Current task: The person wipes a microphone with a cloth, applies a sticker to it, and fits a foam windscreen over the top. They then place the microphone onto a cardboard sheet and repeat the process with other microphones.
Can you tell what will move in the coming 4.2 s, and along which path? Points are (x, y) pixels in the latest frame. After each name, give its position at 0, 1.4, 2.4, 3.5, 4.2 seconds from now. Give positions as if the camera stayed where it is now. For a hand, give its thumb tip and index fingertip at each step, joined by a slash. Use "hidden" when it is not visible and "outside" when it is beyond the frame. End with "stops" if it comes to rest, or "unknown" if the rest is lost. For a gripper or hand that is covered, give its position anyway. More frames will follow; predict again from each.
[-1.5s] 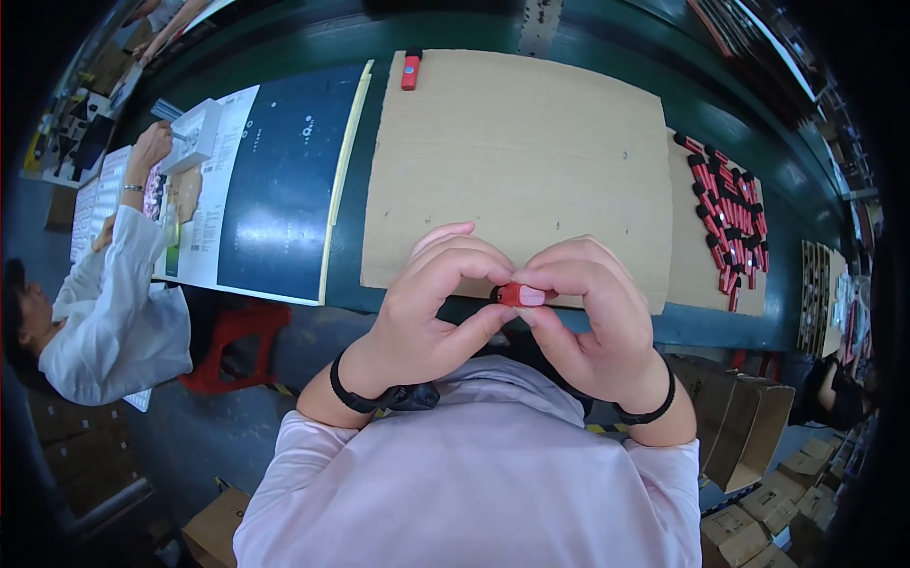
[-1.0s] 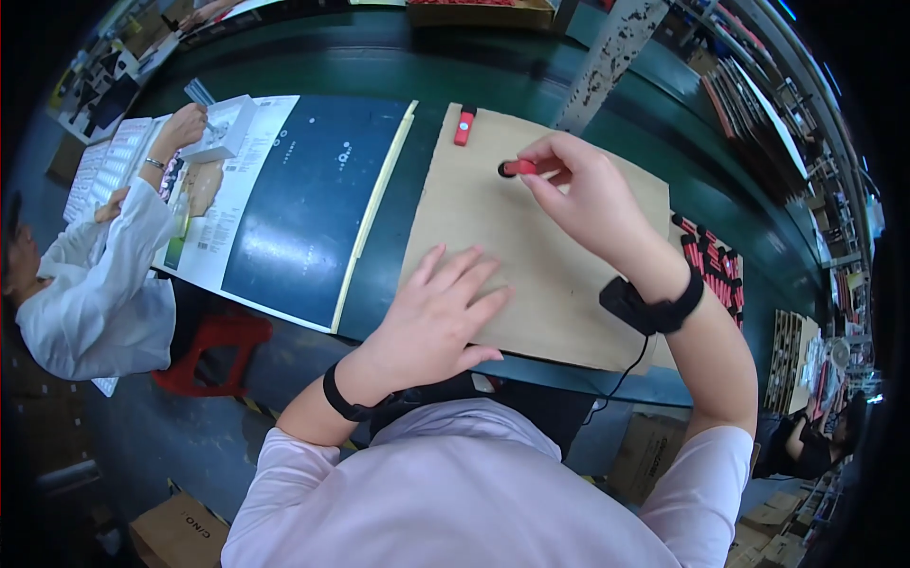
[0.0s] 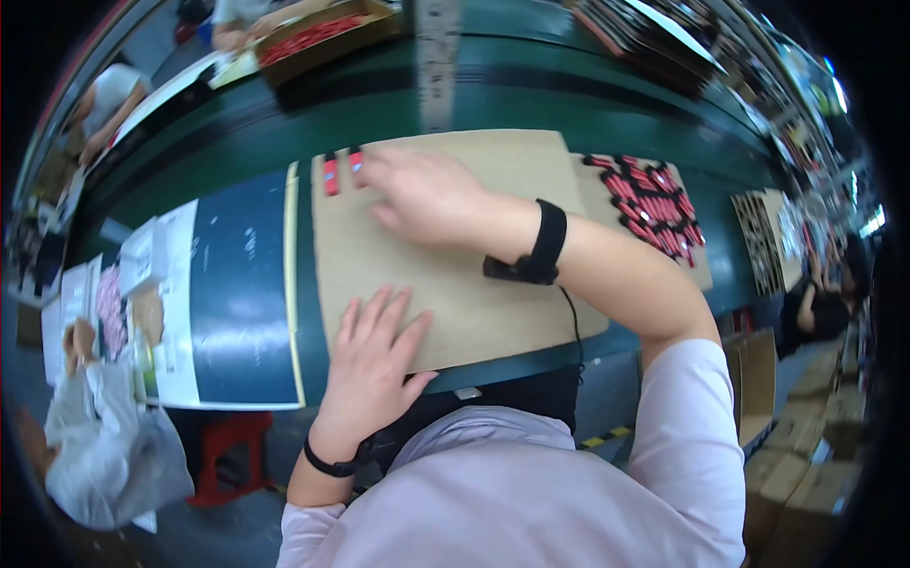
red microphone with black foam windscreen: hidden (686, 270) (532, 354) (503, 361) (502, 368)
left hand: (429, 379)/(433, 321) (428, 369)/(428, 337) (482, 366)/(495, 341) (489, 384)/(476, 342) (482, 378)/(484, 354)
right hand: (384, 212)/(378, 190) (672, 269)/(680, 264) (518, 360)/(498, 332) (501, 375)/(476, 347) (499, 359)/(482, 331)

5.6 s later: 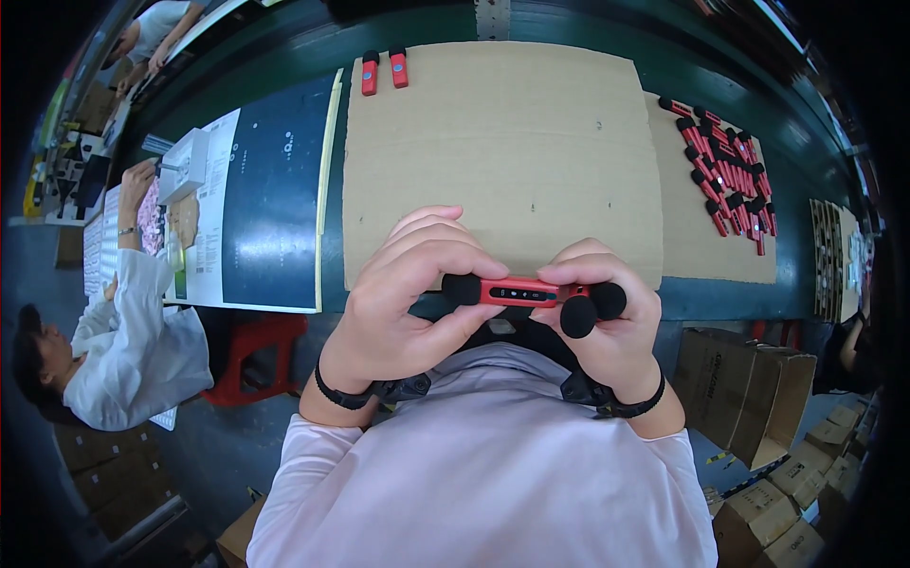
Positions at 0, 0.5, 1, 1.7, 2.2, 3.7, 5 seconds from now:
red microphone with black foam windscreen: (502, 291) (500, 288) (371, 175) (368, 123) stops
red microphone with black foam windscreen: (577, 312) (563, 322) (574, 284) (557, 268) (494, 280) (479, 324) (304, 211)
red microphone with black foam windscreen: (606, 300) (596, 319) (603, 277) (609, 287) (557, 303) (566, 356) (588, 289)
left hand: (492, 309)/(492, 270) (497, 306)/(507, 267) (371, 193)/(372, 172) (366, 153)/(368, 130) (435, 281)/(438, 224) (485, 345)/(476, 303) (311, 227)/(290, 215)
right hand: (537, 305)/(542, 273) (536, 308)/(534, 282) (542, 289)/(566, 252) (555, 287)/(563, 260) (503, 289)/(509, 260) (498, 338)/(511, 305) (553, 297)/(571, 263)

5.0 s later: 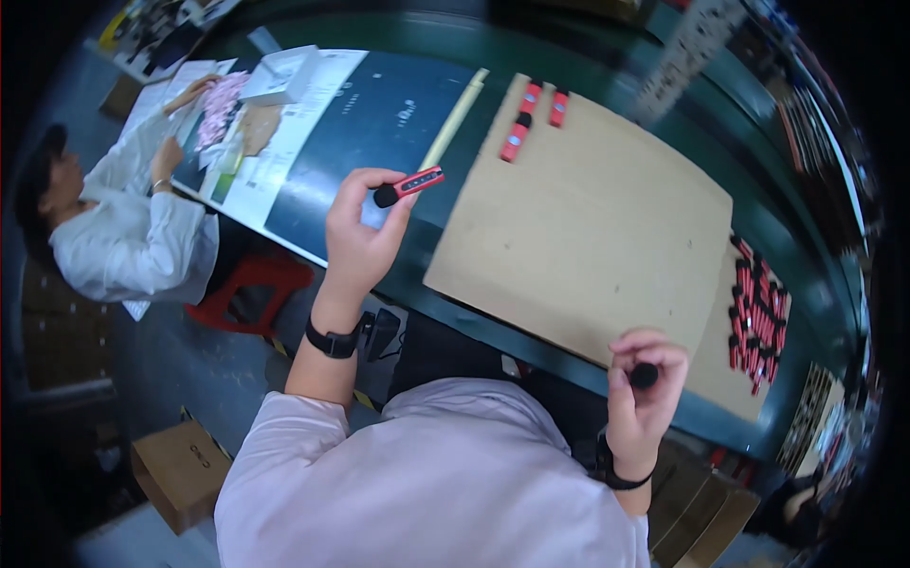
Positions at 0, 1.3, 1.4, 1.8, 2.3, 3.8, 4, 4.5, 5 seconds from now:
red microphone with black foam windscreen: (409, 186) (390, 199) (396, 201) (481, 283) (680, 315) hidden hidden hidden hidden
red microphone with black foam windscreen: (643, 375) (597, 367) (602, 368) (608, 421) (762, 482) hidden (875, 285) (617, 369) (575, 367)
left hand: (414, 206)/(401, 184) (377, 219)/(371, 203) (380, 222)/(371, 205) (435, 297)/(431, 278) (522, 317)/(534, 288) (373, 182)/(380, 164) (417, 199)/(425, 180) (565, 369)/(593, 342) (543, 378)/(550, 344)
right hand: (610, 370)/(641, 350) (583, 368)/(602, 350) (583, 366)/(604, 348) (573, 360)/(597, 341) (705, 357)/(740, 337) unknown

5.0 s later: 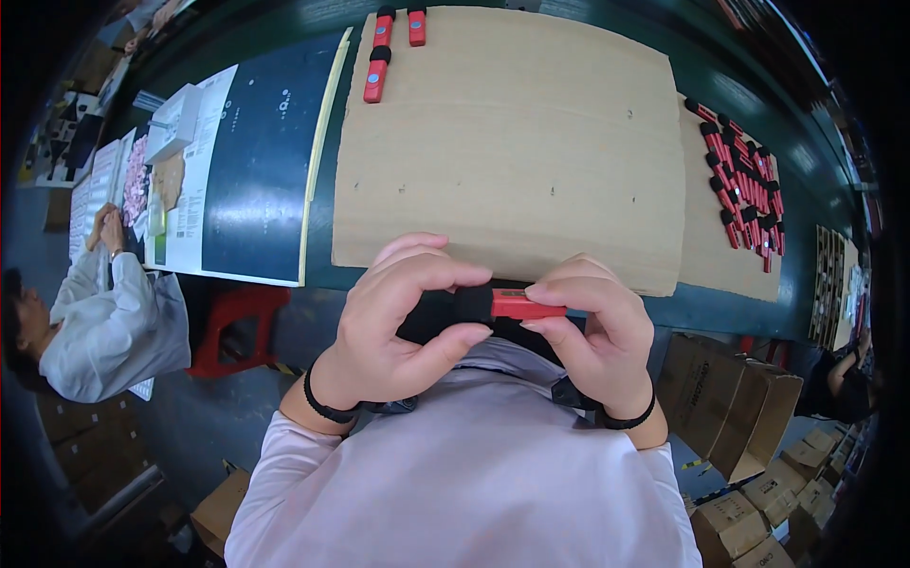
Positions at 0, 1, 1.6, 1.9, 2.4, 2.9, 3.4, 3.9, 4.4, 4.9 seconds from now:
red microphone with black foam windscreen: (512, 304) (510, 315) (520, 314) (508, 341) (419, 131) (452, 22) stops
red microphone with black foam windscreen: (729, 229) (729, 229) (729, 229) (729, 229) hidden hidden hidden (735, 231) (713, 284) (553, 310)
left hand: (481, 328)/(474, 286) (489, 329)/(500, 294) (504, 329)/(512, 292) (489, 327)/(501, 308) (382, 240)/(366, 185) (381, 219)/(345, 154) (375, 217)/(349, 152) (289, 220)/(261, 179) (540, 300)/(571, 239) (527, 325)/(538, 280)
right hand: (522, 326)/(535, 292) (514, 322)/(522, 289) (514, 325)/(532, 299) (526, 339)/(518, 280) (466, 109)/(455, 93) (459, 12)/(467, 12) (599, 11)/(600, 11) (725, 239)/(733, 242) (676, 286)/(692, 259) (561, 325)/(578, 285)

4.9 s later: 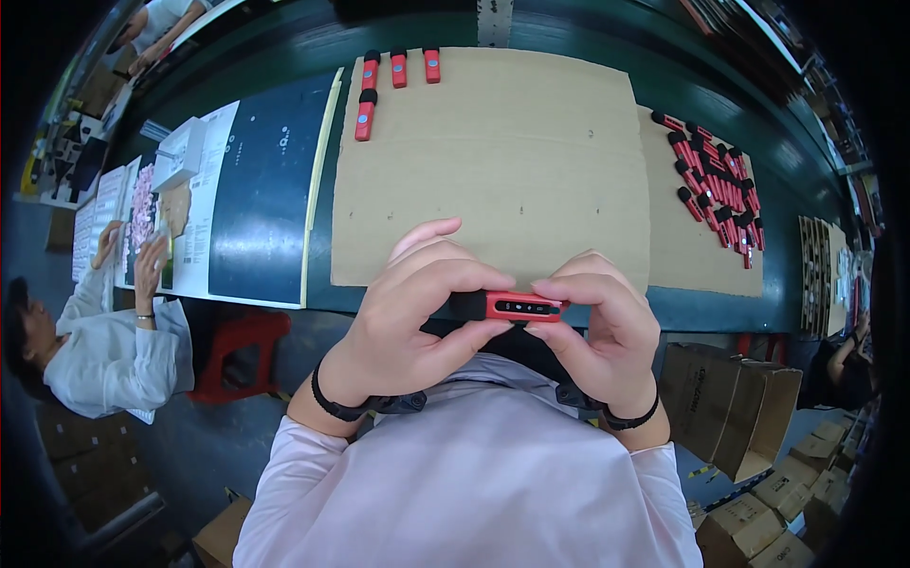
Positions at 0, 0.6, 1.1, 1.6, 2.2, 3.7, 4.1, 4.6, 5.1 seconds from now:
red microphone with black foam windscreen: (509, 305) (504, 301) (510, 242) (473, 76) (469, 65) (459, 62) stops
red microphone with black foam windscreen: (690, 204) (690, 204) (690, 204) hidden hidden (597, 279) (507, 306) (489, 310) (486, 307)
left hand: (498, 327)/(502, 286) (489, 316)/(497, 282) (477, 290)/(467, 233) (474, 302)/(472, 241) (474, 305)/(472, 244) (523, 311)/(528, 262) (479, 328)/(478, 283) (481, 329)/(483, 289) (490, 328)/(487, 292)
right hand: (528, 326)/(539, 288) (520, 317)/(530, 280) (519, 256)/(507, 217) (483, 88)/(478, 75) (474, 84)/(473, 69) (600, 298)/(592, 259) (524, 331)/(534, 285) (511, 331)/(523, 292) (509, 331)/(522, 301)

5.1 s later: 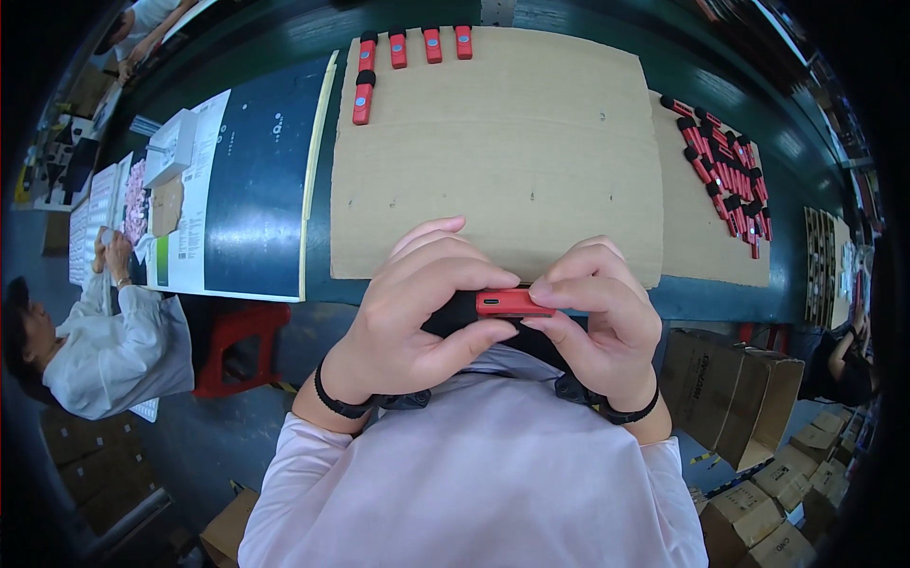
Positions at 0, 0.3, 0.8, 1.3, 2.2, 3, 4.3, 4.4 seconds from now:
red microphone with black foam windscreen: (502, 302) (518, 315) (529, 301) (500, 51) (496, 39) stops
red microphone with black foam windscreen: hidden hidden hidden hidden hidden (698, 172) (515, 279) (515, 276)
left hand: (503, 322)/(501, 285) (504, 322)/(520, 289) (510, 309)/(530, 290) (496, 274)/(491, 227) (481, 277)/(479, 237) (504, 288)/(504, 250) (504, 303)/(505, 262) (509, 304)/(510, 260)
right hand: (524, 325)/(539, 294) (526, 330)/(541, 298) (531, 256)/(511, 242) (500, 36)/(507, 27) (690, 76)/(692, 80) (704, 189)/(708, 179) (538, 297)/(549, 267) (542, 294)/(552, 268)

